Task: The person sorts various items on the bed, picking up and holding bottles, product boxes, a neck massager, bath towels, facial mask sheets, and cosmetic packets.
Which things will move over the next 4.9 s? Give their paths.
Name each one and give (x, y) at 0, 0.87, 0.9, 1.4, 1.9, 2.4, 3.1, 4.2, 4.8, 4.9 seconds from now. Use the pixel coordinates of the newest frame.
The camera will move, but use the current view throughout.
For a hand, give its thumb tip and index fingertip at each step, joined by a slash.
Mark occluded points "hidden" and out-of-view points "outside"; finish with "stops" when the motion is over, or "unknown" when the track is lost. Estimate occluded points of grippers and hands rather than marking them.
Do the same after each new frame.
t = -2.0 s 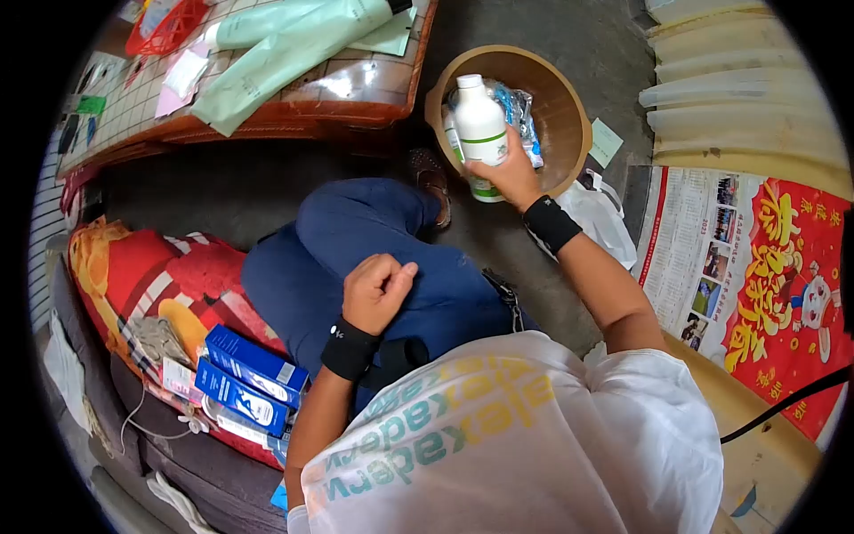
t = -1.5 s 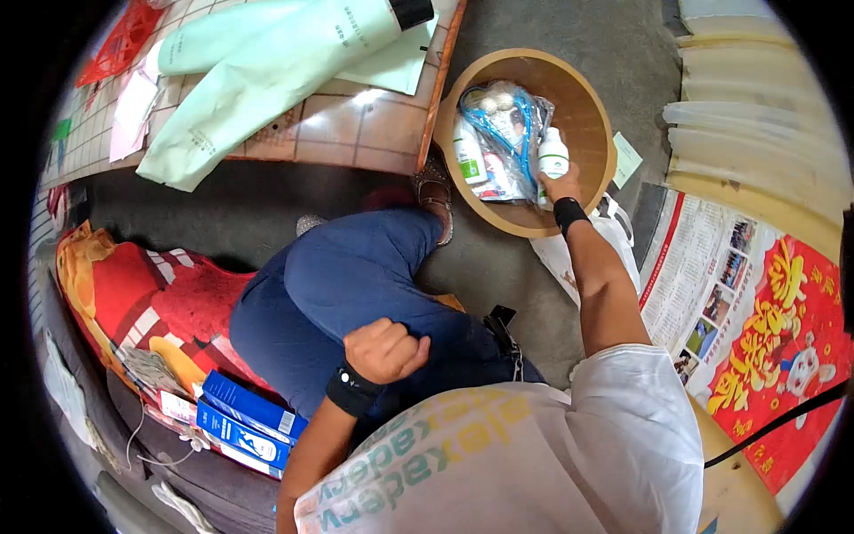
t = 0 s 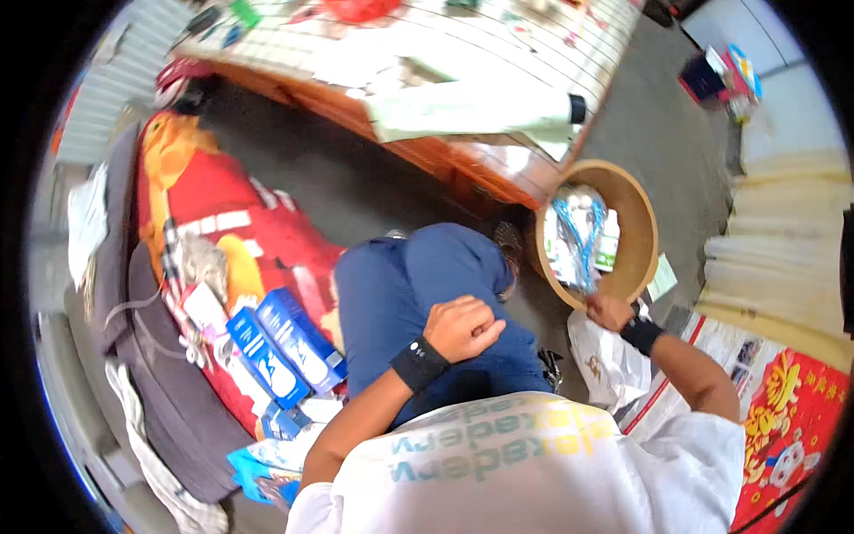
clear long package with pink item: hidden (183, 315) (183, 315) (183, 315) (183, 315) (178, 315) (199, 359) (262, 365) (244, 371) (217, 381)
left hand: (500, 325)/(479, 330) (261, 402)/(266, 410) (265, 402)/(270, 409) (292, 424)/(293, 429) (245, 398)/(250, 402) (199, 324)/(182, 321) (198, 390)/(197, 375) (254, 412)/(234, 386) (228, 410)/(223, 397) (220, 415)/(216, 406)

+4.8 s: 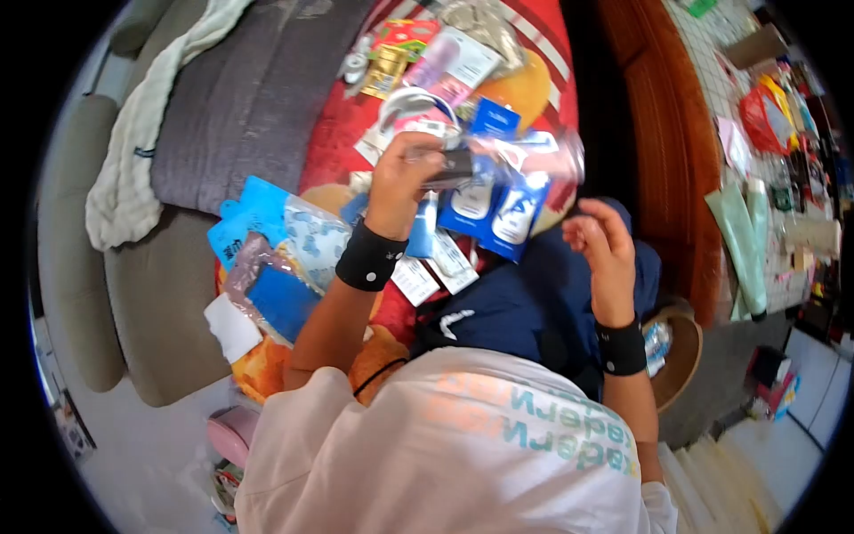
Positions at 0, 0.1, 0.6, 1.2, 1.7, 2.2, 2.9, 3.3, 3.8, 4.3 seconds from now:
clear long package with pink item: (500, 160) (408, 115) (375, 140) stops
white spray trigger with tube: (354, 65) (354, 65) (356, 66) (371, 74) (580, 214) (607, 271) (649, 276) (681, 378) (631, 389) (624, 366)
white and blue toothpaste box: (424, 223) (424, 223) (424, 223) (424, 223) (424, 223) (428, 200) (433, 172) (449, 153) (453, 149) (444, 135)
left hand: (431, 159)/(436, 140) (367, 142)/(369, 129) (365, 83)/(346, 69) (336, 60)/(347, 64) (551, 167)/(572, 185) (463, 103)/(490, 116) (448, 192)/(433, 157) (444, 177)/(441, 143) (449, 172)/(448, 142) (440, 163)/(444, 139)
right hand: (586, 224)/(580, 206) (582, 226)/(577, 212) (633, 246)/(634, 239) (630, 253)/(632, 246) (570, 225)/(581, 184) (611, 272)/(602, 259) (659, 273)/(646, 263) (686, 378)/(685, 371) (634, 382)/(631, 384) (621, 357)/(618, 366)

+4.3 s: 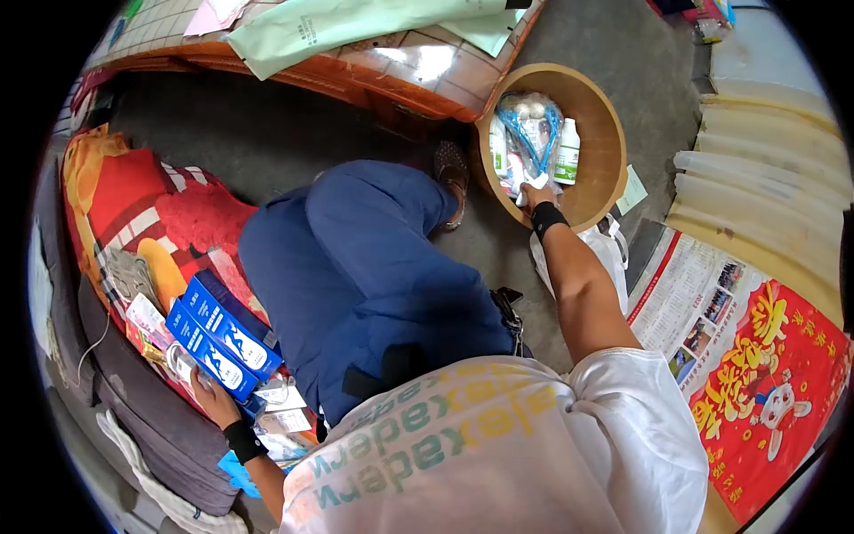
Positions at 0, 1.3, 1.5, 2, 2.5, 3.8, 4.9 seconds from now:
white and blue toothpaste box: (190, 371) (211, 393) (210, 375) (191, 395) (191, 404) stops
blue box with runner picture: (212, 351) (212, 351) (212, 351) (212, 351) (204, 351) (243, 336) (250, 335)
blue box with runner picture: (233, 327) (233, 327) (232, 326) (227, 330) (225, 317) (304, 335) (255, 278)
left hand: (208, 378)/(194, 366) (196, 416)/(183, 409) (192, 404)/(185, 386) (179, 414)/(166, 416) (208, 362)/(188, 364) (235, 363)/(232, 326) (244, 328)/(212, 309)
right hand: (521, 185)/(533, 189) (237, 341)/(234, 317) (223, 342)/(229, 319) (221, 349)/(232, 329) (220, 334)/(221, 306) (258, 326)/(243, 280) (266, 327)/(261, 287)

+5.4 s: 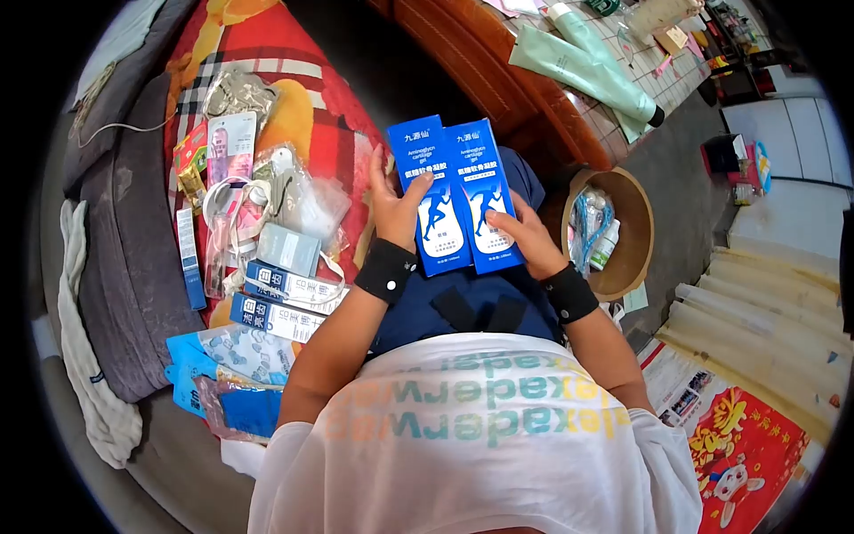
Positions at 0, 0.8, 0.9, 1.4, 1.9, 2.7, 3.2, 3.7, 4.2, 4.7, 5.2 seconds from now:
blue box with runner picture: (430, 195) (345, 205) (330, 208) (299, 222) stops
blue box with runner picture: (484, 196) (316, 201) (291, 209) (278, 196) (270, 186) (282, 173) (285, 176) (284, 185) (219, 265) stops
white and purple blister pack: (231, 147) (231, 147) (231, 147) (232, 141) (257, 150) (248, 158) stops
red and green box: (191, 151) (191, 151) (191, 151) (191, 151) (191, 151) (191, 151) (200, 153) (207, 138) (290, 172) (408, 212) (425, 210)
left hand: (429, 177)/(386, 148) (325, 176)/(313, 173) (303, 184)/(290, 180) (214, 153)/(198, 150) (238, 165)/(234, 169) (254, 95)/(247, 106) (196, 150)/(179, 173) (194, 150)/(193, 158) (259, 188)/(258, 174) (204, 256)/(179, 256) (190, 270)/(177, 273)
right hand: (489, 213)/(489, 190) (383, 194)/(386, 175) (360, 196)/(360, 180) (331, 205)/(347, 181) (317, 194)/(326, 181) (331, 182)/(338, 170) (336, 183)/(342, 171) (336, 185)/(341, 176) (342, 165)/(332, 157) (425, 201)/(416, 200) (446, 200)/(433, 202)

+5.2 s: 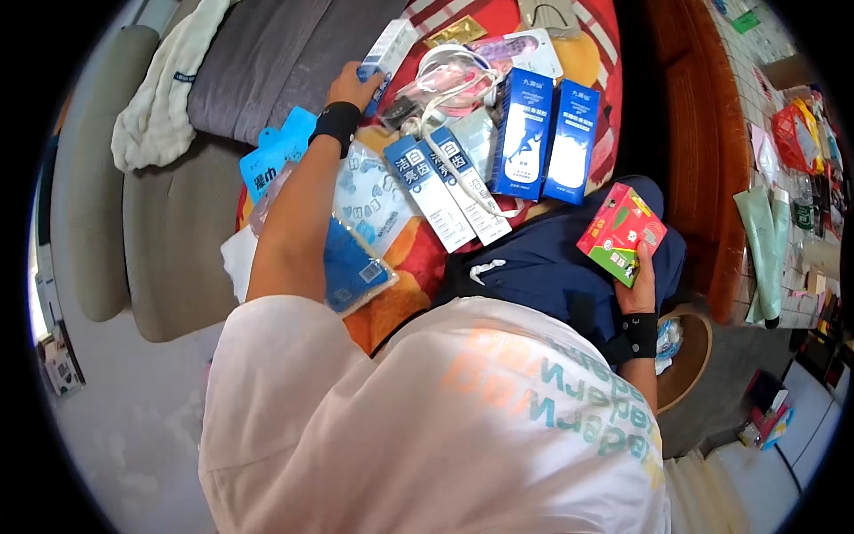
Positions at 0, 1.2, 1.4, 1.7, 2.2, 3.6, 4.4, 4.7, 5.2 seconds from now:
white and blue toothpaste box: (384, 60) (498, 136) stops
red and green box: (622, 234) (540, 138) (542, 145) (547, 147) (547, 147) (609, 164) stops
blue bath mitt in clear bag: (340, 256) (341, 243) (343, 242) (343, 240) (349, 218) stops
white neck massager: (455, 64) (455, 64) (455, 64) (455, 64) (455, 64) (632, 202) (631, 263) (619, 266) (616, 270)
left hand: (383, 78)/(362, 68) (285, 202)/(281, 194) (293, 198)/(280, 193) (294, 193)/(280, 191) (305, 135)/(285, 120) (635, 218)/(641, 178) (640, 283)/(650, 255) (640, 283)/(645, 263) (640, 280)/(643, 267)
right hand: (642, 243)/(628, 233) (565, 141)/(574, 122) (565, 157)/(588, 134) (579, 159)/(590, 140) (581, 169)/(589, 152) (671, 259)/(676, 216) (670, 292)/(668, 264) (649, 300)/(659, 268) (642, 304)/(659, 271)

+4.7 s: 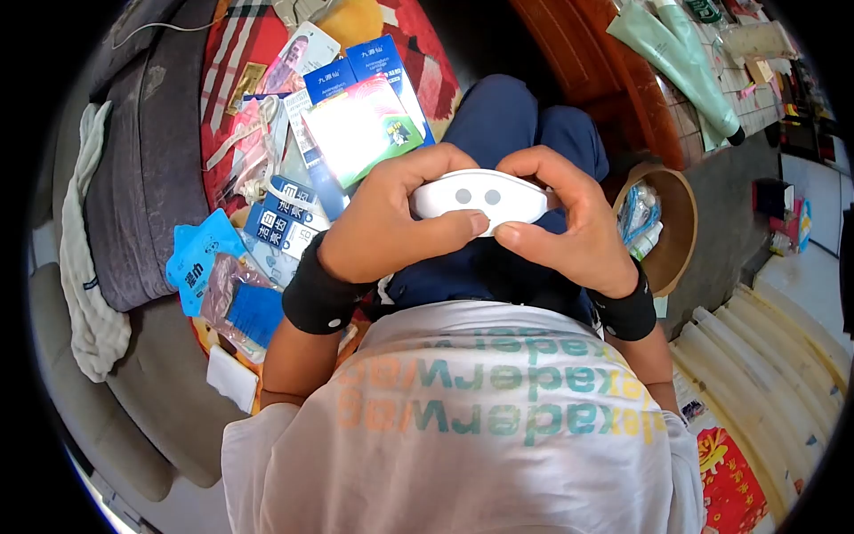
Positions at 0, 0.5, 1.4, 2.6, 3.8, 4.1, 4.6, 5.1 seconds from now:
white neck massager: (480, 202) (481, 208) (486, 204) (497, 195) (497, 220) (497, 198) (494, 186) (500, 168)
left hand: (473, 226)/(480, 192) (473, 223)/(478, 199) (463, 227)/(473, 190) (435, 133)/(457, 116) (367, 90)/(421, 106) (321, 95)/(380, 92) (300, 104)/(367, 92) (464, 139)/(470, 104)
right hand: (501, 238)/(501, 185) (505, 243)/(506, 187) (507, 219)/(511, 182) (608, 129)/(570, 113) (619, 143)/(610, 147) (652, 146)/(642, 158) (643, 158)/(638, 147) (581, 156)/(593, 138)

